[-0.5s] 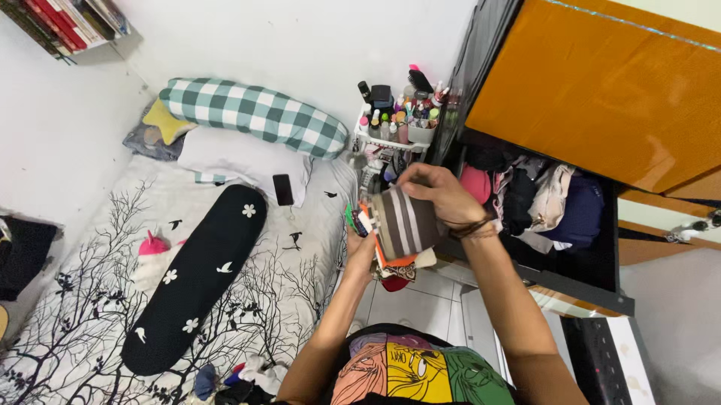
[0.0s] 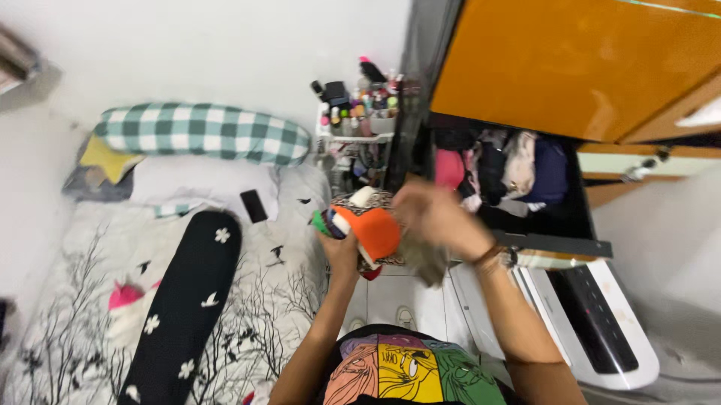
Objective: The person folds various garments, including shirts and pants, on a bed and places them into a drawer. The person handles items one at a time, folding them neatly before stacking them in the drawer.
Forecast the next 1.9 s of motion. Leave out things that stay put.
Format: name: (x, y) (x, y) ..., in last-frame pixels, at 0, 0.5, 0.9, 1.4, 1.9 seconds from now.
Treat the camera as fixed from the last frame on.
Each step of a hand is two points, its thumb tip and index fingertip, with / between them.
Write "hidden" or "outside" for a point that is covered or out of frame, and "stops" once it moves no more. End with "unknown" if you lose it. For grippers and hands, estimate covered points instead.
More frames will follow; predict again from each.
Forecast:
bundle of assorted folded socks: (353, 222) (362, 232) (379, 222) (501, 152) (491, 199)
brown striped folded socks: (424, 254) (416, 266) (437, 270) (579, 211) (557, 230)
orange folded socks: (375, 233) (387, 199) (408, 230) (544, 161) (512, 207)
left hand: (357, 223)/(323, 210) (368, 228)/(331, 215) (379, 216)/(361, 198) (492, 151)/(463, 118) (487, 190)/(465, 175)
right hand: (407, 214)/(402, 200) (403, 225)/(400, 214) (429, 244)/(415, 234) (543, 168)/(568, 125) (512, 192)/(513, 179)

